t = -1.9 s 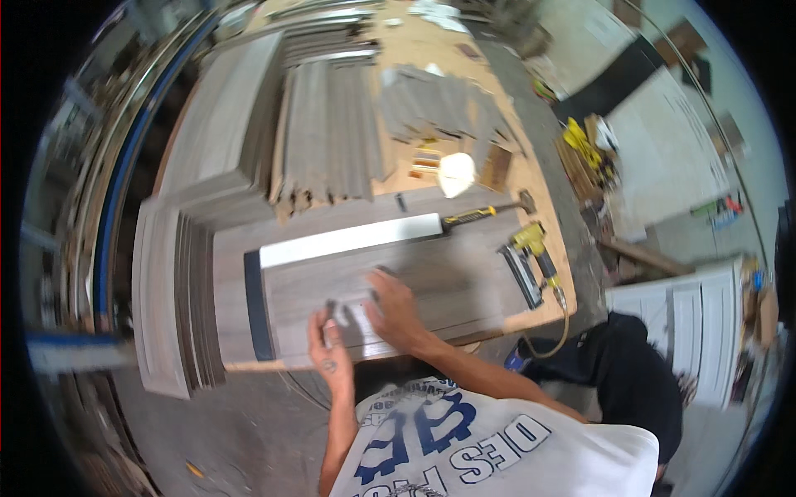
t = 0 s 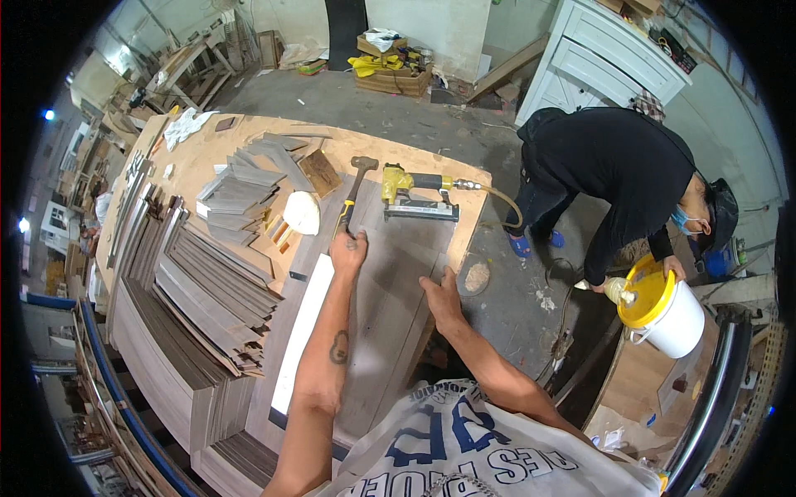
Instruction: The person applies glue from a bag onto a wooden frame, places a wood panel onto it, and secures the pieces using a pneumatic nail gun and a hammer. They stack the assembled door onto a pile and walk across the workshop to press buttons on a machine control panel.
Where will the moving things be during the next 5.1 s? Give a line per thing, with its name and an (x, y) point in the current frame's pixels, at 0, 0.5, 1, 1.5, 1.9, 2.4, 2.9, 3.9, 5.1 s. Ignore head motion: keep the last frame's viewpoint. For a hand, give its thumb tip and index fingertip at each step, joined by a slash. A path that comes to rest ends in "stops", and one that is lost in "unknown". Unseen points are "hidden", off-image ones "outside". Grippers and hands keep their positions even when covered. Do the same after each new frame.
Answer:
grey wood panel: (379, 321) (383, 318) (380, 320) (380, 321) (383, 319) (383, 321) (386, 319) (369, 337) (370, 339)
left hand: (364, 233)/(349, 232) (365, 231)/(353, 235) (369, 251)/(349, 242) (366, 261)/(345, 253) (364, 259)/(347, 257) (367, 261)/(350, 262) (370, 246)/(356, 250) (341, 400)/(321, 414) (329, 421)/(328, 433)
right hand: (423, 280)/(448, 269) (423, 278)/(449, 266) (418, 304)/(435, 287) (421, 316)/(439, 301) (419, 317)/(442, 303) (424, 316)/(443, 305) (436, 286)/(449, 273) (429, 258)/(425, 237) (407, 253)/(410, 228)

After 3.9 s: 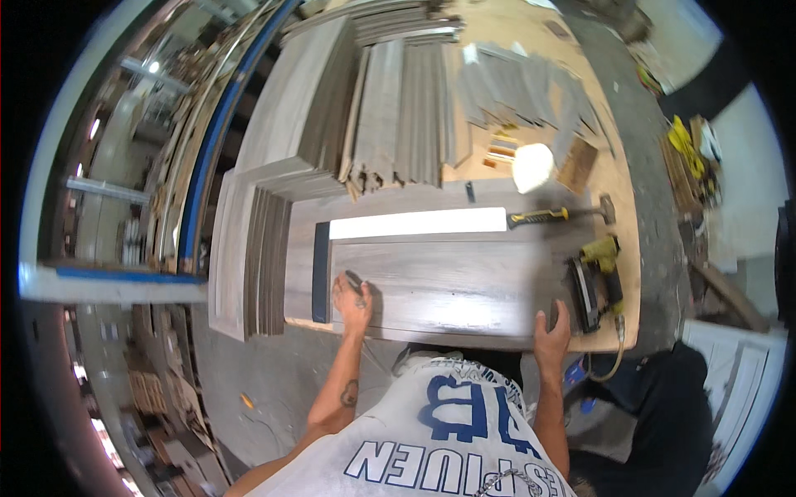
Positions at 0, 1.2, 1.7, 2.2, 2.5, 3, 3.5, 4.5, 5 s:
yellow pneumatic nail gun: (598, 275) (598, 275) (598, 275) (598, 275) (598, 275) (598, 275) (598, 275) (614, 273) (585, 276)
grey wood panel: (442, 288) (439, 289) (438, 289) (445, 289) (445, 287) (441, 291) (444, 290) (424, 302) (431, 286)
left hand: (367, 284)/(344, 271) (341, 282)/(329, 284) (337, 280)/(327, 285) (339, 302)/(326, 303) (334, 315)/(319, 315) (332, 324)/(320, 325) (336, 320)/(323, 323) (357, 330)/(334, 331) (351, 305)/(333, 296)
right hand: (540, 315)/(558, 300) (537, 291)/(561, 280) (533, 290)/(563, 276) (536, 309)/(558, 296) (532, 327)/(553, 311) (531, 337)/(554, 320) (534, 333)/(559, 318) (616, 281)/(618, 267) (587, 281)/(590, 279)

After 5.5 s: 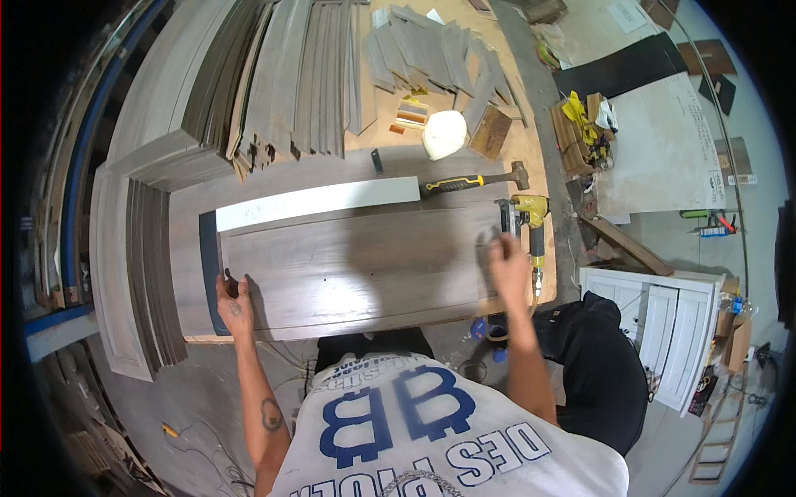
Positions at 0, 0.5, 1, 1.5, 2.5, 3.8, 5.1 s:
grey wood panel: (354, 271) (357, 265) (359, 266) (376, 273) (452, 276) (435, 267) (406, 259)
left hand: (243, 281)/(221, 276) (241, 253)/(221, 251) (253, 226)/(238, 220) (451, 222)/(454, 198) (452, 214)/(450, 194) (457, 220)/(456, 199) (454, 221)/(452, 197)
right hand: (495, 244)/(507, 235) (459, 229)/(477, 218) (460, 222)/(475, 213) (462, 301)/(475, 293) (456, 330)/(465, 324) (469, 323)/(475, 316) (479, 324)/(474, 317)

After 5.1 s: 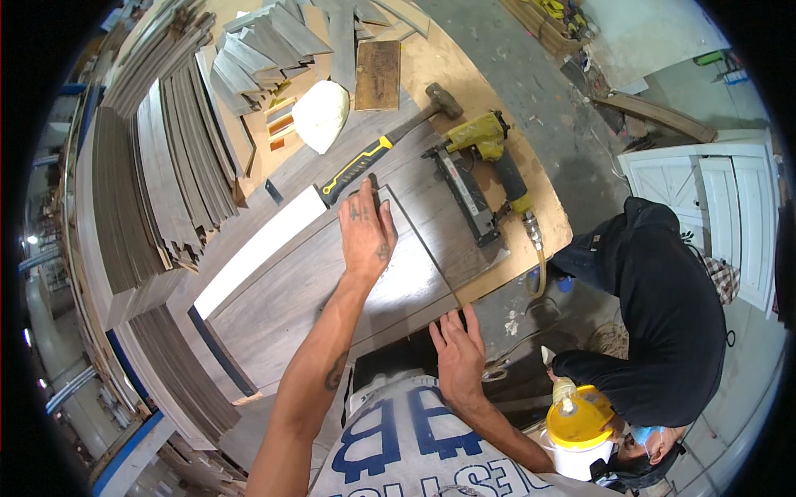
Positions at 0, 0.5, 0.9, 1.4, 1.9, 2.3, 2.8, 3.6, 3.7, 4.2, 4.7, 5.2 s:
yellow pneumatic nail gun: (481, 165) (485, 165) (483, 216) (455, 262) (452, 256) (408, 296) (223, 374) (230, 371) (231, 372) (229, 367) (205, 324) (208, 318)
grey wood panel: (338, 286) (326, 293) (313, 308) (312, 307) (312, 310) (294, 318) (280, 338) (287, 349) (287, 352) (285, 348) (278, 346) (278, 346)
left hand: (386, 206)/(368, 181) (389, 203)/(370, 177) (388, 212)/(369, 175) (393, 210)/(374, 174) (396, 213)/(374, 175) (273, 336)/(247, 339) (266, 356)/(247, 361) (282, 398)/(279, 387) (279, 400)/(279, 387) (280, 401)/(282, 390) (268, 405)/(287, 388) (269, 405)/(286, 385)
right hand: (456, 324)/(464, 303) (502, 170)/(521, 147) (484, 217)/(490, 219) (456, 266)/(459, 259) (454, 256)/(460, 253) (427, 286)/(426, 278) (233, 372)/(238, 366) (239, 369)/(243, 363) (239, 370)/(243, 364) (237, 367)/(239, 355) (201, 323)/(207, 311) (203, 316)/(209, 306)

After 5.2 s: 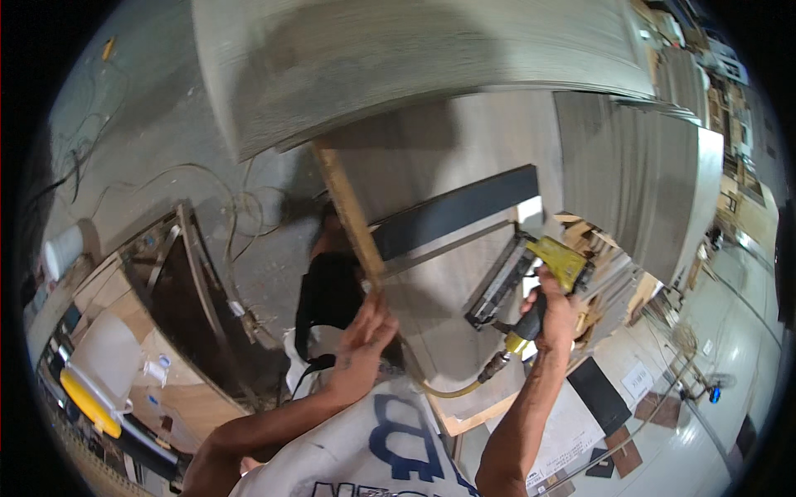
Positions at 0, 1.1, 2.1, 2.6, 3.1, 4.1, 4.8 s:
yellow pneumatic nail gun: (537, 273) (521, 298) (489, 302) (488, 300) (464, 321) (434, 325) (477, 325)
left hand: (392, 320)/(379, 290) (393, 325)/(378, 290) (387, 328)/(378, 290) (392, 317)/(388, 308) (397, 309)/(390, 307) (394, 311)/(392, 310) (410, 319)/(407, 304)
right hand: (543, 267)/(540, 271) (521, 299)/(528, 289) (479, 306)/(480, 302) (478, 305)/(478, 300) (450, 329)/(452, 325) (419, 343)/(424, 335) (467, 335)/(469, 328)

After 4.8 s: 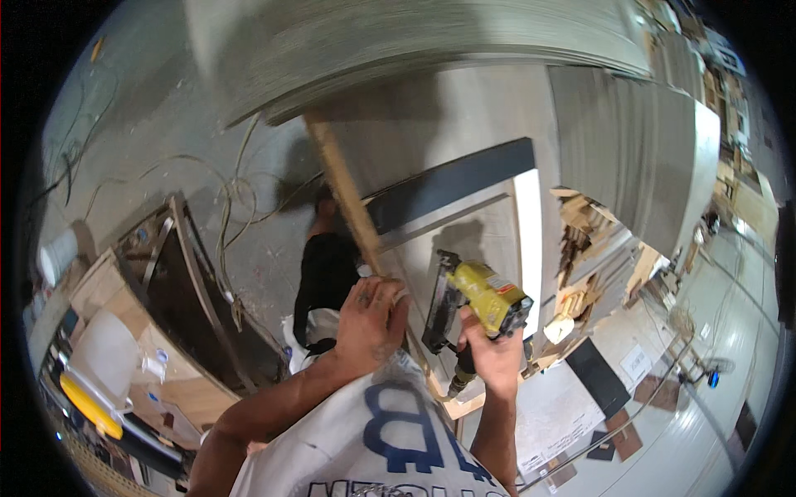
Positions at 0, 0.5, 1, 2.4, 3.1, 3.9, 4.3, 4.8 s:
yellow pneumatic nail gun: (476, 302) (528, 258) (531, 256) (497, 349) (477, 378) (503, 329) (505, 358) (504, 361)
grey wood panel: (455, 301) (462, 296) (461, 293) (473, 314) (471, 321) (482, 315) stops
left hand: (407, 298)/(403, 282) (465, 245)/(469, 210) (465, 246)/(468, 212) (469, 264)/(489, 246) (495, 288)/(504, 281) (488, 276)/(500, 272) (489, 273)/(499, 268) (488, 270)/(498, 266)
right hand: (466, 312)/(468, 305) (524, 259)/(524, 258) (526, 256)/(525, 254) (490, 353)/(484, 347) (474, 381)/(466, 377) (498, 328)/(495, 326) (503, 353)/(496, 352) (503, 360)/(497, 360)

